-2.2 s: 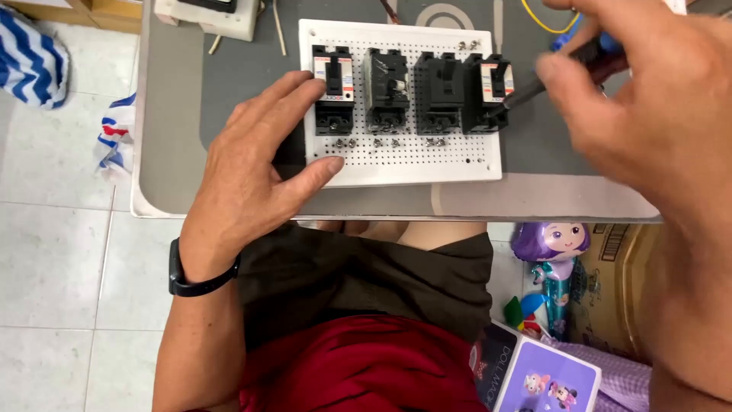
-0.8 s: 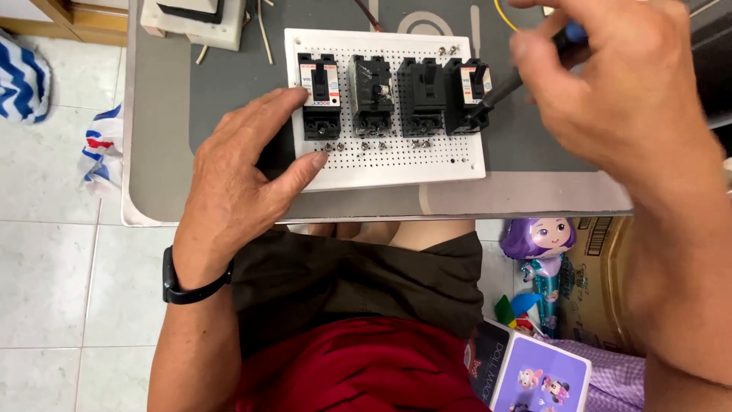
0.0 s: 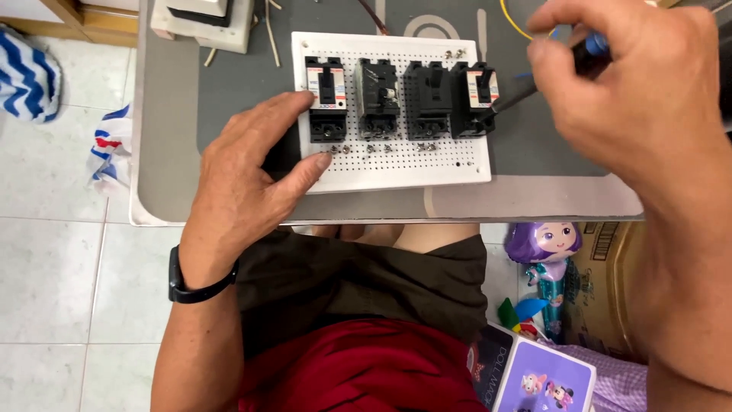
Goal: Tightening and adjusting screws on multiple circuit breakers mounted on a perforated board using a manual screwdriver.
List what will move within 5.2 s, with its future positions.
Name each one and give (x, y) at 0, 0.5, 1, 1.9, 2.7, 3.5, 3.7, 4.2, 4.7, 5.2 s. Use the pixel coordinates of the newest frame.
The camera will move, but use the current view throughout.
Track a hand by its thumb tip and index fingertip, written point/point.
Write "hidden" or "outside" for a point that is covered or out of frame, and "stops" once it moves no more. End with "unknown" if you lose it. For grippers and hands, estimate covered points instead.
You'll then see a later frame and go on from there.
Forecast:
black screwdriver with blue cap: (542, 80) (531, 81) (518, 85) (534, 81) (534, 88) (533, 92) (533, 93) (532, 95) (515, 96) (526, 92)
left hand: (325, 157)/(308, 97) (326, 156)/(311, 99) (326, 157)/(309, 100) (323, 157)/(309, 102) (330, 156)/(314, 104) (171, 246)/(131, 204) (182, 237)/(147, 193) (321, 157)/(308, 108) stops
right hand: (549, 40)/(537, 33) (552, 84)/(513, 14) (512, 49)/(516, 25) (540, 31)/(541, 45) (545, 49)/(514, 29) unknown

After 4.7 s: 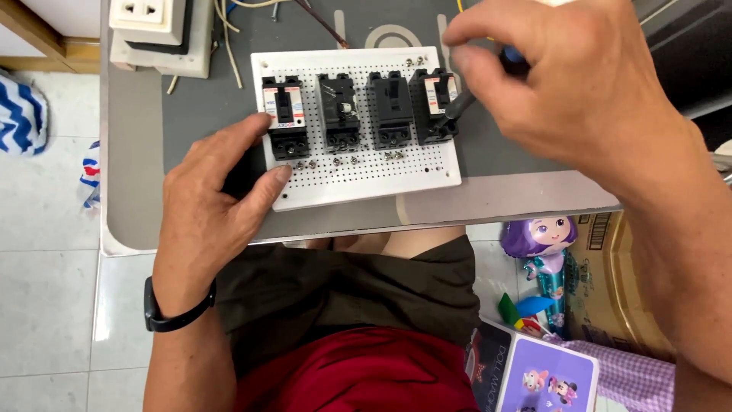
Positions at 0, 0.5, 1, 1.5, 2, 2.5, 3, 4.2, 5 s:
black screwdriver with blue cap: (470, 94) (481, 89) (465, 91) (472, 90) (474, 88) (477, 90) (464, 88) (483, 59) (493, 77)
right hand: (477, 45)/(462, 49) (493, 71)/(463, 35) (453, 65)/(455, 42) (488, 68)/(458, 35) (482, 66)/(458, 22) (489, 51)/(470, 23) (489, 68)/(451, 36) outside (484, 52)/(477, 24)

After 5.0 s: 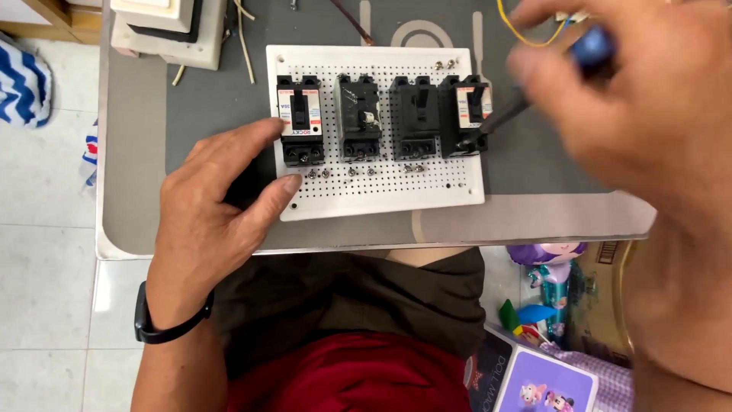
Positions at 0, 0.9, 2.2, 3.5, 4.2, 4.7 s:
black screwdriver with blue cap: (531, 96) (516, 111) (503, 119) (507, 118) (518, 110) (517, 113)
right hand: (523, 67)/(519, 34) (529, 98)/(493, 47) (529, 107)/(487, 43) (512, 92)/(522, 51) (506, 100)/(535, 62) (532, 107)/(547, 103)

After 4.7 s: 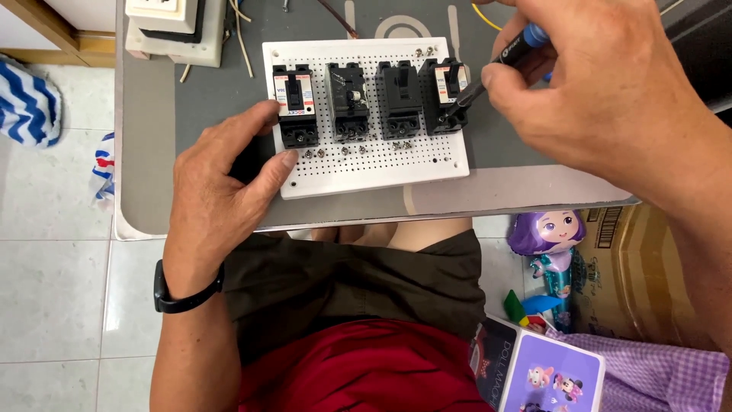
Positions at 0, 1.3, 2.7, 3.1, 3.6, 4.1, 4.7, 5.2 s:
black screwdriver with blue cap: (489, 74) (481, 78) (499, 77) (502, 80) (511, 72) (510, 73) (531, 67) (508, 74)
right hand: (502, 68)/(514, 62) (507, 67)/(458, 20) (513, 70)/(515, 61) (513, 64)/(527, 63) (525, 40)/(556, 56) (523, 40)/(552, 57) (536, 30)/(564, 50) (520, 46)/(552, 66)

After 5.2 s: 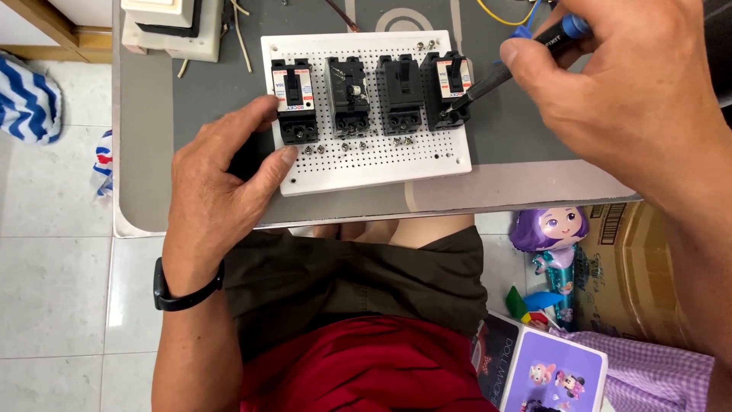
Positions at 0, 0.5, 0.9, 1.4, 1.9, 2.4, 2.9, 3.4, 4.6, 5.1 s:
black screwdriver with blue cap: (509, 69) (481, 71) (522, 68) (502, 114) (499, 114) (495, 122) (491, 124) (486, 115) (495, 128) (576, 100)
small silver terminal screw: (443, 114) (443, 113) (453, 117) (437, 152) (436, 152) (438, 153) (439, 152) (438, 152) (436, 154) (442, 157)
right hand: (521, 39)/(554, 60) (499, 51)/(486, 26) (528, 40)/(546, 50) (503, 96)/(485, 54) (501, 98)/(485, 56) (498, 106)/(479, 69) (498, 113)/(468, 68) (488, 109)/(464, 48) (483, 133)/(534, 110) (567, 53)/(594, 81)

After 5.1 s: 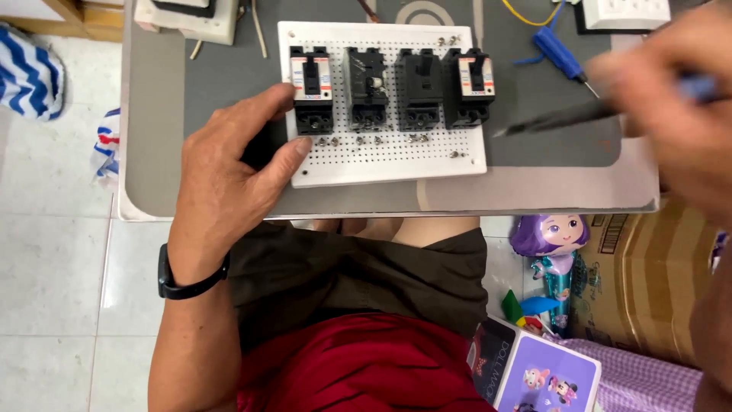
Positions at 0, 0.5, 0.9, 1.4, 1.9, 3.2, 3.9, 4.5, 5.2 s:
black screwdriver with blue cap: (604, 109) (567, 87) (543, 78) (573, 52) (608, 29) hidden hidden hidden hidden
left hand: (307, 143)/(292, 91) (309, 141)/(295, 94) (310, 140)/(294, 94) (464, 93)/(460, 30) (566, 73)/(641, 16) (551, 78)/(549, 65) (557, 88)/(590, 21) (551, 76)/(585, 27) (559, 79)/(590, 67)
right hand: (600, 59)/(624, 90) (558, 34)/(599, 85) (528, 58)/(537, 35) (568, 48)/outside (530, 109)/(524, 71) (493, 10)/(474, 4) (486, 11)/(466, 5) stops

